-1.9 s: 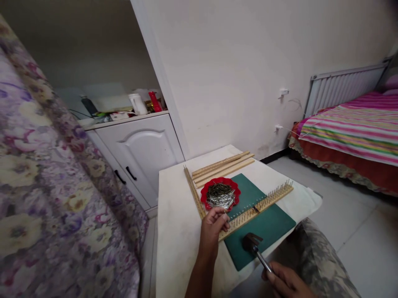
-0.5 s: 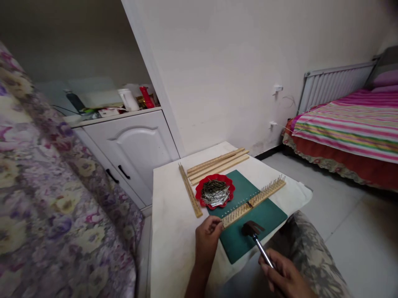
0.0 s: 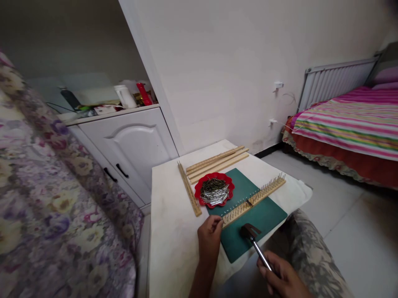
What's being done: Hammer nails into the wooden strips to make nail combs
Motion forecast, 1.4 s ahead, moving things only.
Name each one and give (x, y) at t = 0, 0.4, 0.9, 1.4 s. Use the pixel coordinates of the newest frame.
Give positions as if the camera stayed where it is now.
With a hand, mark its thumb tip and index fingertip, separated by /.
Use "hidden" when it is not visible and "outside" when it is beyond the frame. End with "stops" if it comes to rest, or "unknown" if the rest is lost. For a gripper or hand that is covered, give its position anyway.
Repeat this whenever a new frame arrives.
claw hammer: (256, 245) (254, 246) (235, 226) (233, 227)
right hand: (257, 266)/(263, 275) (257, 265)/(262, 277) (239, 240)/(242, 252) (237, 240)/(242, 253)

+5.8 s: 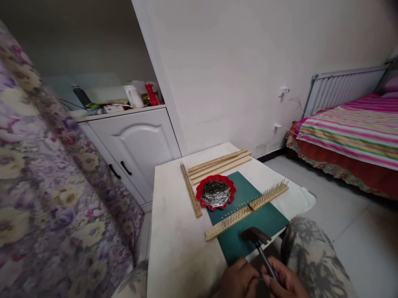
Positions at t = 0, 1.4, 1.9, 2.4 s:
claw hammer: (261, 250) hidden hidden (245, 237)
left hand: (252, 283)/(259, 284) (217, 224)/(221, 226) stops

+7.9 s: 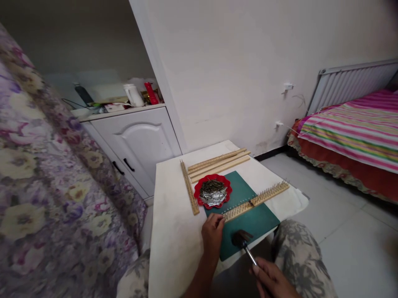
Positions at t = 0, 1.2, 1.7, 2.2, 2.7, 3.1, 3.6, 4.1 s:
claw hammer: (247, 249) (233, 224) (243, 234) (245, 236) (246, 239) (245, 240) (245, 243) (245, 243)
small metal nail: hidden hidden hidden hidden hidden (216, 196) (214, 217) (215, 219)
left hand: (223, 219)/(225, 220) (222, 220)/(225, 223) (222, 221)/(224, 221) (213, 208)/(217, 208) (216, 200)/(217, 201) (215, 198)/(218, 200) (210, 219)/(213, 220) (213, 221)/(216, 224)
right hand: (251, 263)/(255, 278) (236, 235)/(241, 248) (247, 247)/(251, 263) unknown

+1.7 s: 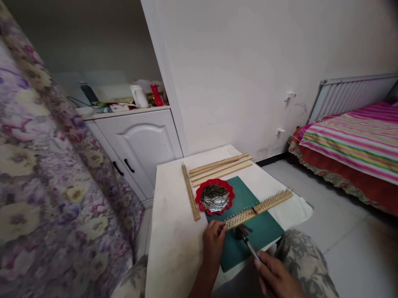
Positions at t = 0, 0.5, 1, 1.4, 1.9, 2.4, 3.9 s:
claw hammer: (249, 243) (250, 246) (251, 248) (250, 249) (249, 253) (249, 253) (247, 247)
small metal nail: hidden hidden hidden (219, 201) (217, 223) (218, 225) (223, 224)
left hand: (225, 228)/(228, 228) (216, 214)/(220, 214) (218, 205)/(220, 207) (218, 203)/(221, 206) (213, 225)/(216, 227) (215, 227)/(219, 231) (222, 225)/(224, 228)

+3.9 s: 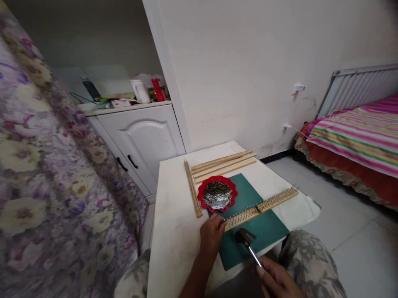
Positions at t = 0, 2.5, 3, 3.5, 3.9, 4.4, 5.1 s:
claw hammer: (249, 248) hidden hidden (250, 253) (264, 239) (259, 243) (252, 253)
small metal nail: hidden hidden hidden (219, 211) (254, 255) (257, 265) (225, 223)
left hand: (224, 224)/(226, 227) (220, 201)/(220, 204) (218, 196)/(219, 198) (217, 204)/(215, 204) (252, 250)/(248, 248) (254, 271)/(261, 279) (224, 224)/(226, 227)

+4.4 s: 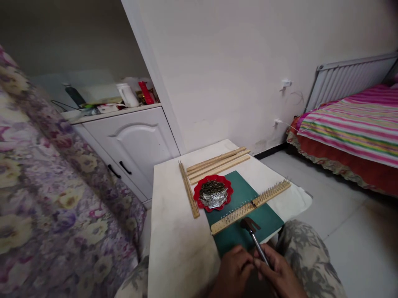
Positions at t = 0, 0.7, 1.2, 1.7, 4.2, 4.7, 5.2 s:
claw hammer: (255, 238) (249, 248) (249, 249) (240, 236) hidden hidden (245, 250)
small metal nail: (254, 260) (221, 222) (222, 223) (223, 225) hidden hidden hidden
left hand: (252, 266)/(258, 272) (221, 223)/(222, 225) (221, 224)/(224, 226) (221, 226)/(225, 227) (215, 201)/(216, 203) (217, 203)/(217, 204) (214, 213)/(216, 216)
right hand: (254, 257)/(256, 262) (254, 260)/(256, 276) (253, 259)/(256, 276) (245, 248)/(250, 266) unknown

